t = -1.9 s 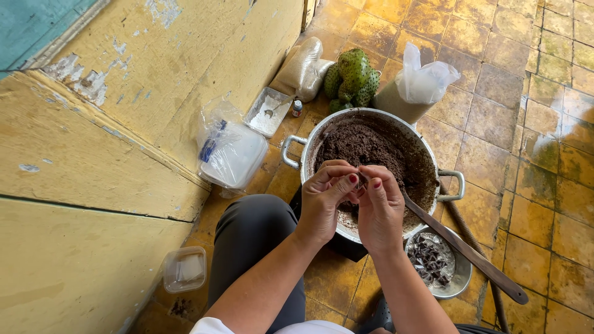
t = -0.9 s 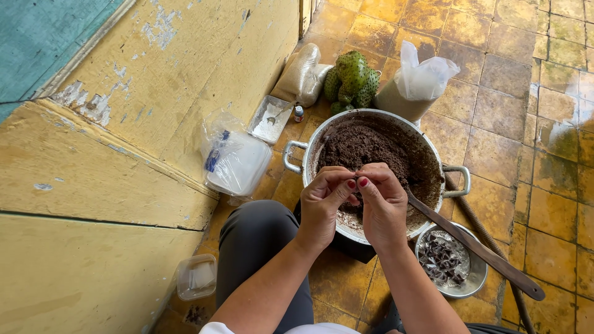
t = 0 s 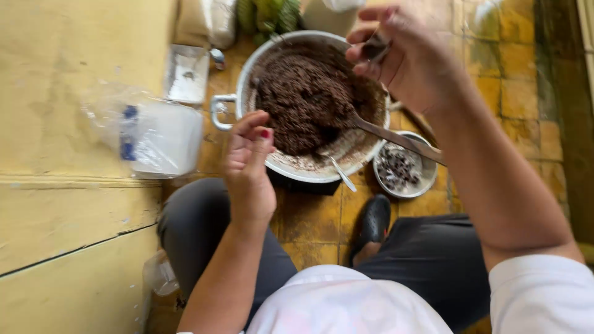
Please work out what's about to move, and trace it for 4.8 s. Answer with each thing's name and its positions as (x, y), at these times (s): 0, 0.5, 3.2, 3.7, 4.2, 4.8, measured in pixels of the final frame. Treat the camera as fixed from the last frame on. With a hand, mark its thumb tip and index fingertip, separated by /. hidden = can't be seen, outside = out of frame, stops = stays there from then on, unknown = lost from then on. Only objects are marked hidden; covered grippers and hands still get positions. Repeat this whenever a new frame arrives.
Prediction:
small plastic-wrapped brown sweet: (374, 48) (499, 158) hidden hidden hidden hidden
clear plastic wrapper for a brown sweet: hidden hidden hidden hidden (207, 81) (220, 96)
metal spoon: (341, 173) (341, 173) (341, 173) (341, 173) (341, 173) (296, 148)
left hand: (272, 139)/(264, 118) (275, 142)/(275, 126) (148, 262)/(152, 260) (57, 230)/(49, 221) (191, 102)/(191, 91) (204, 105)/(206, 97)
right hand: (382, 24)/(369, 21) (493, 146)/(497, 141) unknown

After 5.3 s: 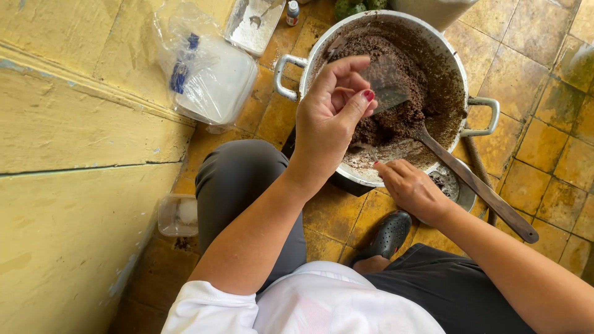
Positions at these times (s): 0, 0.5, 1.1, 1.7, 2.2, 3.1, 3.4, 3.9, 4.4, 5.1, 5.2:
clear plastic wrapper for a brown sweet: (386, 96) (387, 96) (387, 100) (385, 97) (385, 102) (389, 105) (385, 106) (382, 97) (392, 109) (370, 100) (369, 100)
metal spoon: (374, 161) (374, 156) (384, 158) (382, 156) (382, 161) (374, 164) (374, 162) (467, 103) (442, 119) (416, 123) (416, 121)
left hand: (370, 96)/(367, 64) (371, 100)/(379, 81) (368, 101)/(380, 86) (363, 94)/(380, 85) (367, 95)/(383, 87) (371, 97)/(388, 89) (367, 97)/(384, 89) (363, 106)/(373, 80) (375, 116)/(373, 85) (366, 115)/(362, 78) (365, 114)/(360, 79)
right hand: (382, 177)/(375, 163) (386, 173)/(379, 162) (399, 167)/(392, 159) (391, 170)/(387, 162) (397, 168)/(390, 162) (382, 179)/(377, 172) (386, 170)/(379, 164) (508, 128)/(494, 114) (468, 172)/(472, 141) (431, 171)/(433, 153) (430, 171)/(432, 152)

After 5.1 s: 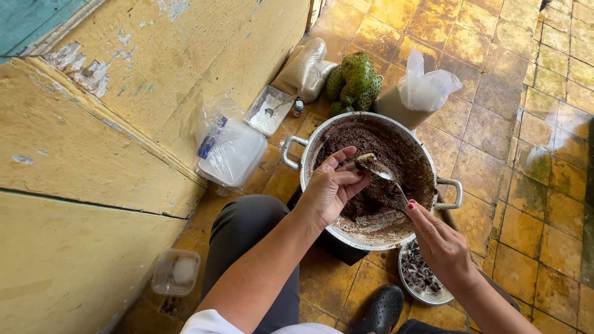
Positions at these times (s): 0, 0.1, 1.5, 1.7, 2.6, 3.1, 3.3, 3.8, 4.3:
clear plastic wrapper for a brown sweet: (358, 165) (357, 165) (356, 150) (356, 151) (356, 157) (382, 181) (398, 204) (406, 217) (401, 206)
metal spoon: (396, 185) (396, 183) (376, 244) stops
left hand: (356, 176)/(352, 150) (355, 175)/(350, 150) (347, 160)/(339, 136) (346, 160)/(339, 137) (345, 165)/(342, 144) (368, 179)/(374, 164) (381, 181)/(391, 178) (400, 193)/(404, 192) (388, 199)/(392, 177)
right hand: (413, 224)/(411, 207) (412, 224)/(411, 206) (321, 262)/(315, 254) (318, 255)/(315, 249) (312, 250)/(308, 244) (401, 289)/(398, 295) (449, 217)/(438, 206) (420, 220)/(414, 207) (412, 219)/(408, 204)

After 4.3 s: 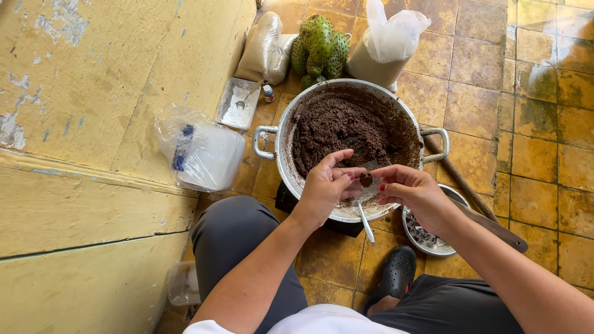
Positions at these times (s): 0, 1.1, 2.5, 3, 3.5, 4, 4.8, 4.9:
clear plastic wrapper for a brown sweet: (366, 180) (369, 183) (375, 184) (380, 192) (383, 189) (377, 176) (375, 183) (375, 184)
left hand: (349, 177)/(351, 152) (368, 187)/(368, 168) (368, 187)/(372, 174) (373, 195)/(379, 181) (379, 194)/(380, 179) (370, 180)/(370, 168) (363, 176)/(373, 168) (366, 177)/(371, 167)
right hand: (381, 191)/(374, 176) (390, 189)/(375, 161) (383, 189)/(381, 161) (390, 190)/(370, 165) (394, 175)/(381, 159) (381, 185)/(382, 180) (386, 179)/(380, 173) (386, 180)/(380, 176)

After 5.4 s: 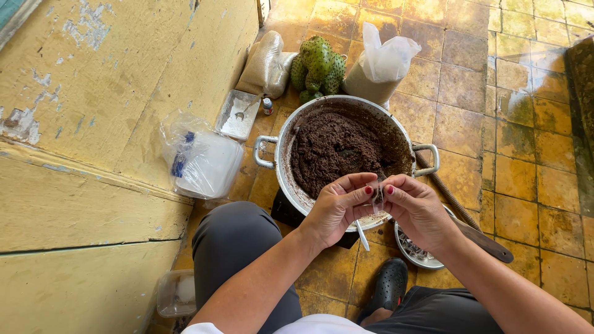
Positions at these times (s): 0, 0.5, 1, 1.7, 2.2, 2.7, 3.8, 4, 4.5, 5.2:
clear plastic wrapper for a brown sweet: (378, 193) (377, 193) (369, 183) (333, 150) (331, 156) (333, 160) (336, 160) (329, 152) stops
left hand: (370, 186)/(373, 179) (369, 186)/(369, 185) (364, 180)/(364, 174) (323, 152)/(326, 144) (325, 156)/(326, 151) (321, 154)/(317, 141) (331, 157)/(332, 154) (317, 152)/(324, 146) (319, 154)/(321, 146) (321, 154)/(318, 139)
right hand: (387, 188)/(382, 187) (386, 184)/(383, 179) (376, 190)/(374, 175) (342, 148)/(342, 144) (340, 154)/(340, 153) (344, 153)/(337, 146) (342, 156)/(340, 157) (349, 153)/(339, 149) (335, 159)/(334, 145) (340, 157)/(338, 150)

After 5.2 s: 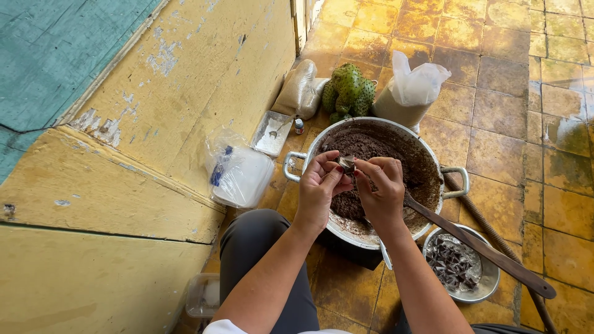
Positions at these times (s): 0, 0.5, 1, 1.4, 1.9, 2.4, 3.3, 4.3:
clear plastic wrapper for a brown sweet: (346, 164) (354, 172) (355, 173) (355, 173) (355, 175) (356, 175) (356, 175) (444, 130)
left hand: (339, 168)/(337, 154) (349, 171)/(352, 167) (352, 173)/(351, 171) (352, 172)/(352, 170) (352, 172)/(353, 170) (353, 173)/(354, 170) (353, 172)/(354, 171) (341, 177)/(341, 166)
right hand: (357, 171)/(355, 164) (358, 171)/(357, 167) (359, 171)/(359, 169) (359, 172)/(359, 170) (358, 171)/(357, 170) (358, 172)/(359, 170) (359, 172)/(359, 171) (457, 111)/(446, 111)

